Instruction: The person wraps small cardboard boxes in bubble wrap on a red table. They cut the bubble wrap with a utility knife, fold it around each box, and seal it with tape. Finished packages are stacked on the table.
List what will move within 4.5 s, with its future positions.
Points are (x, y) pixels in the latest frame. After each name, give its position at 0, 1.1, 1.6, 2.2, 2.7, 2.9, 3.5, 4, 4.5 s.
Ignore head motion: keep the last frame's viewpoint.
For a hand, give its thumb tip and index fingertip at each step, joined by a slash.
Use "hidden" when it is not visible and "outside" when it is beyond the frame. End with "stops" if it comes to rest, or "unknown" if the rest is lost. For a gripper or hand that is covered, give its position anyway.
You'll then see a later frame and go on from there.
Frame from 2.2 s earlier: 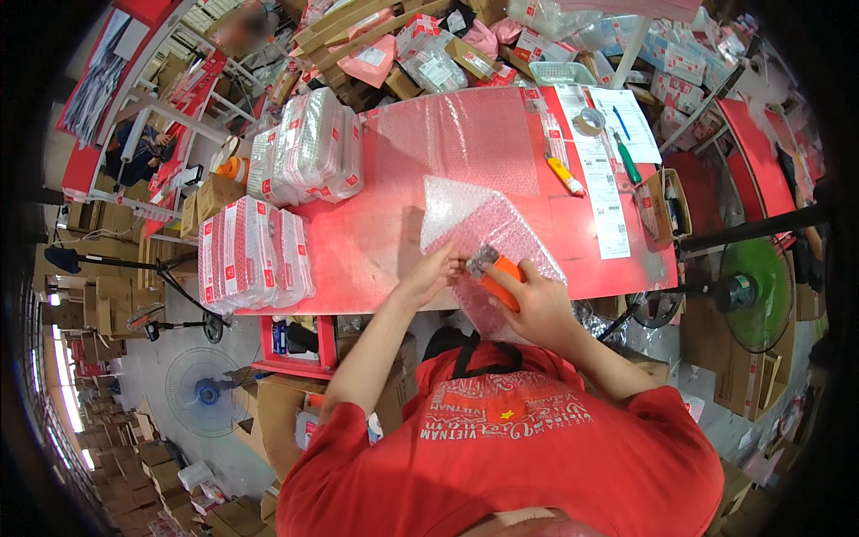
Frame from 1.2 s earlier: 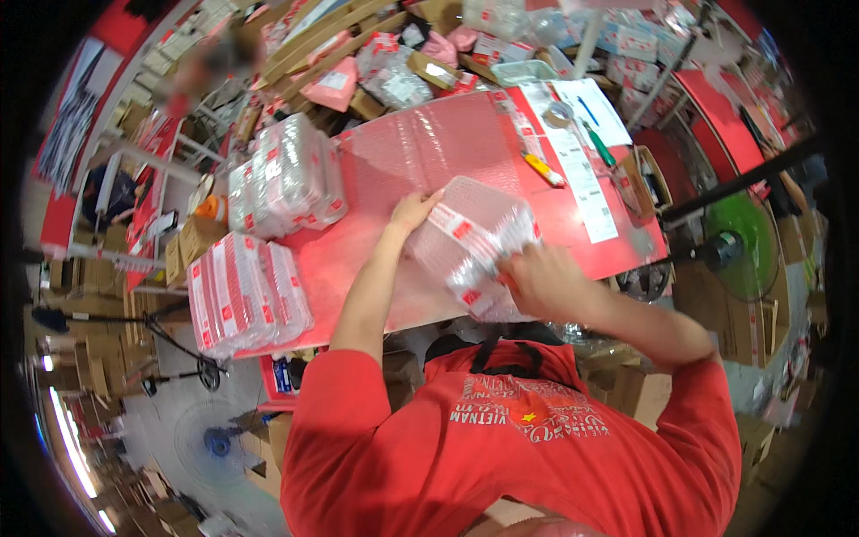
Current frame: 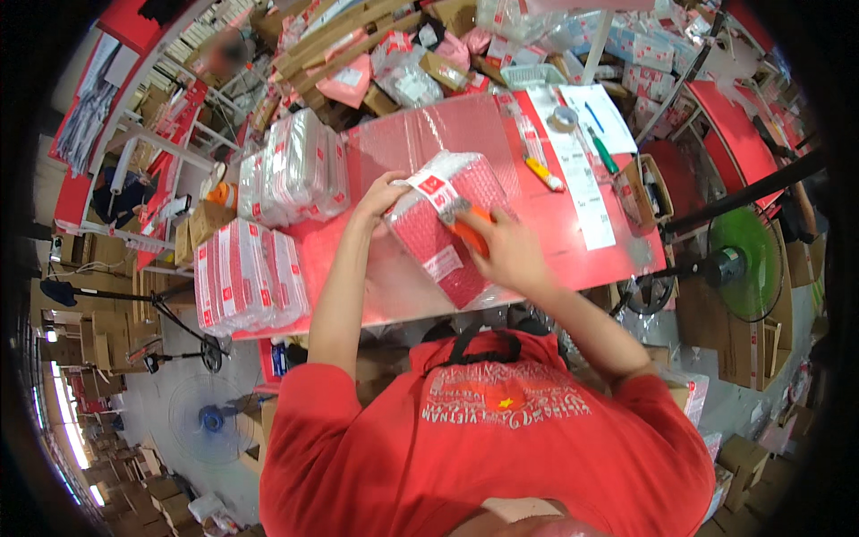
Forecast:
orange tape dispenser: (470, 228) (451, 210) (426, 175) (576, 220) (634, 244) (628, 241) (622, 254) stops
bubble-wrapped red box: (450, 228) (446, 221) (427, 175) (417, 168) (464, 223) (468, 240) (362, 304) (206, 393) (240, 316)
left hand: (406, 182)/(402, 171) (422, 204)/(391, 167) (394, 165)/(381, 150) (376, 148)/(372, 132) (501, 268)/(464, 217) (483, 278)/(457, 241) (356, 347)/(344, 329) (200, 410)/(192, 408) (220, 316)/(224, 313)
right hand: (475, 248)/(466, 220) (464, 227)/(466, 213) (435, 206)/(431, 179) (460, 266)/(459, 259) (614, 256)/(616, 236) (609, 249)/(614, 232) (428, 340)/(403, 287) (404, 351)/(396, 336) (445, 348)/(443, 330)

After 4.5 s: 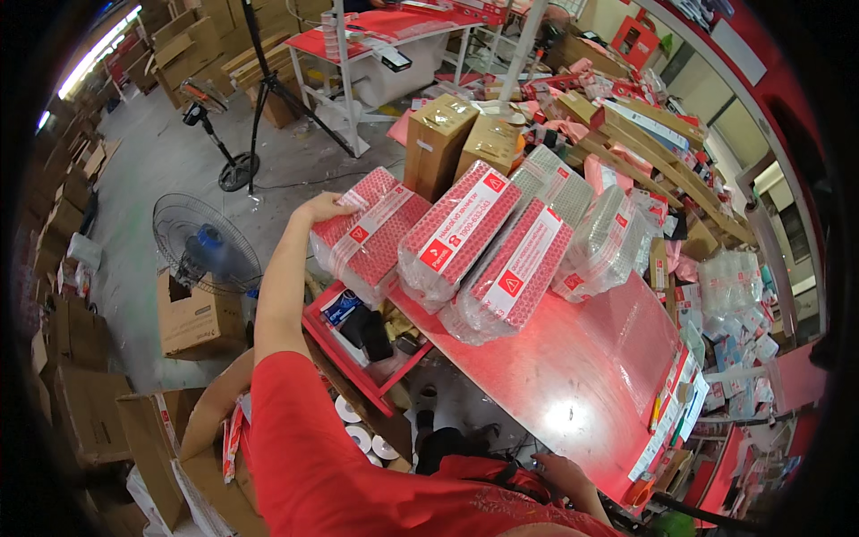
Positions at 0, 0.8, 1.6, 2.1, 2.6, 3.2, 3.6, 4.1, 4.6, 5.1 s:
bubble wrap sheet: hidden hidden (200, 523) (173, 535) hidden outside (295, 517) (176, 503) outside outside
long length of bubble wrap: hidden hidden (217, 516) outside hidden outside (184, 489) outside hidden outside
left hand: (355, 206)/(354, 204) (434, 536)/(415, 526) outside outside unknown
right hand: (533, 472)/(536, 456) (472, 470)/(462, 458) outside outside outside/(123, 513) outside/(362, 536) (431, 463)/(416, 443) (172, 495)/(155, 472) outside (287, 529)/(288, 522)

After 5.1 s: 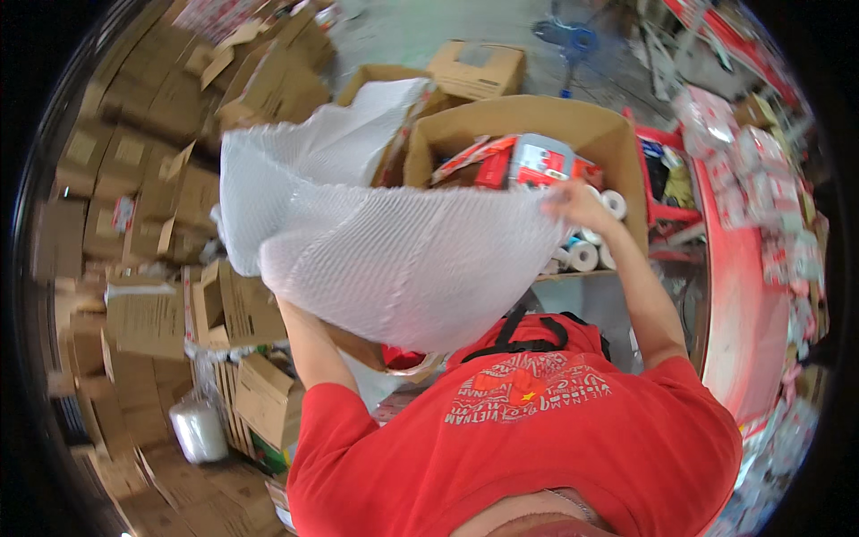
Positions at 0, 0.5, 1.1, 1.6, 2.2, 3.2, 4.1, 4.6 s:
bubble wrap sheet: (409, 262) (640, 277) (732, 317) (744, 294) (749, 287) (674, 268) (738, 260) (756, 326)
long length of bubble wrap: (315, 148) (469, 149) (610, 141) (595, 152) (512, 136) (462, 122) (554, 168) (606, 139)
left hand: (278, 246)/(281, 242) (434, 194)/(416, 193) (681, 198)/(674, 180) (706, 219)/(703, 216) (611, 100)/(617, 106) (611, 145)/(610, 114) (631, 188)/(626, 184) (694, 236)/(700, 201)
right hand: (542, 207)/(544, 206) (673, 242)/(671, 233) (738, 325)/(740, 325) (726, 241)/(734, 230) (707, 329)/(709, 336) (740, 319)/(751, 311) (669, 267)/(669, 255) (765, 343)/(760, 341)

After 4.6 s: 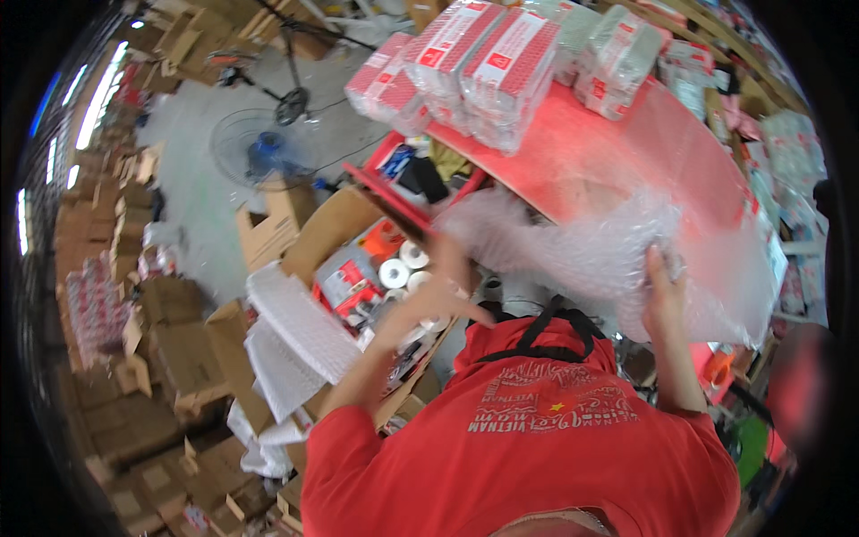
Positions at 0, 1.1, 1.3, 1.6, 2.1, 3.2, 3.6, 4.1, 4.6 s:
bubble wrap sheet: (617, 255) (701, 173) (724, 183) (690, 208) (731, 195) (731, 195) (722, 208) (725, 216) (684, 216)
brown cardboard box: outside outside outside outside outside (701, 209) (683, 235) (667, 259) (653, 248)
left hand: (454, 267)/(432, 219) (579, 249)/(558, 163) (674, 210)/(648, 134) (658, 194)/(630, 158) outside (656, 170)/(640, 140) (623, 269)/(638, 244) (648, 259)/(654, 253) (641, 216)/(638, 213)
right hand: (651, 251)/(646, 248) (760, 148)/(745, 142) (775, 164)/(767, 152) (755, 230)/(774, 229) (646, 257)/(667, 237) (725, 252)/(736, 239) (680, 269)/(716, 251) (662, 287)/(666, 246) (678, 251)/(687, 240)

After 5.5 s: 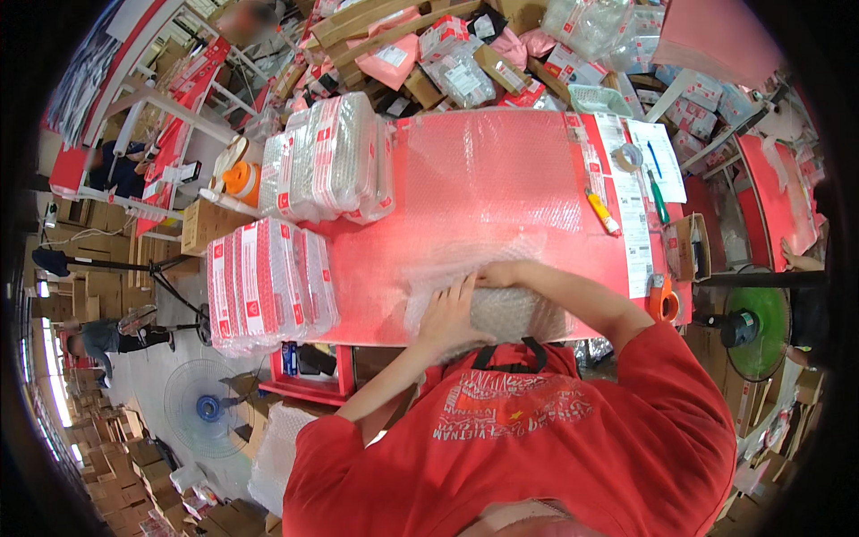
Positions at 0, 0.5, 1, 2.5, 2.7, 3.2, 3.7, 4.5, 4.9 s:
bubble wrap sheet: (486, 293) (484, 297) (487, 294) (596, 282) (603, 286) (603, 290) (642, 288) (560, 253) (554, 273)
brown cardboard box: (497, 311) (492, 309) (487, 302) (596, 289) (603, 293) (603, 297) (641, 292) (564, 256) (553, 274)
left hand: (492, 336)/(473, 285) (489, 332)/(475, 284) (482, 302)/(484, 258) outside outside (494, 4)/outside (536, 45)/(549, 43) (524, 282)/(516, 246) (548, 277)/(527, 237)
right hand: (473, 290)/(473, 288) (482, 257)/(479, 246) (476, 317)/(490, 270) (627, 285)/(619, 288) (631, 292)/(625, 295) (634, 295)/(626, 298) (673, 297)/(670, 297) (528, 228)/(547, 212) (583, 266)/(576, 239)

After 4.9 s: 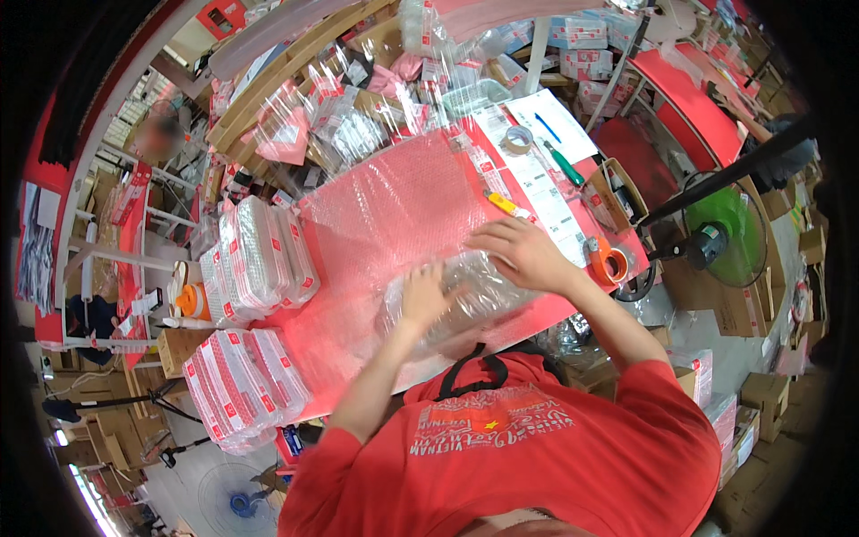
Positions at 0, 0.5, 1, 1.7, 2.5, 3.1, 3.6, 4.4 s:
bubble wrap sheet: (456, 295) (444, 251) (459, 230) (457, 273) (467, 272) (462, 267) stops
brown cardboard box: (459, 295) (444, 251) (459, 230) (457, 273) (467, 272) (462, 267) stops
roll of clear stretch film: (309, 19) (337, 10) (338, 2) outside (352, 2) stops
yellow utility knife: (507, 205) (507, 205) (507, 205) (507, 205) (507, 205) (507, 205) (507, 205) (557, 208)
left hand: (471, 293)/(441, 264) (429, 220)/(421, 216) (427, 290)/(462, 282) (403, 242)/(439, 255) (438, 229)/(424, 201) unknown
right hand: (491, 273)/(473, 251) (476, 260)/(440, 242) (510, 229)/(490, 223) (506, 272)/(479, 273) (468, 261)/(500, 262) (515, 162)/(519, 164) outside (558, 207)/(547, 203)

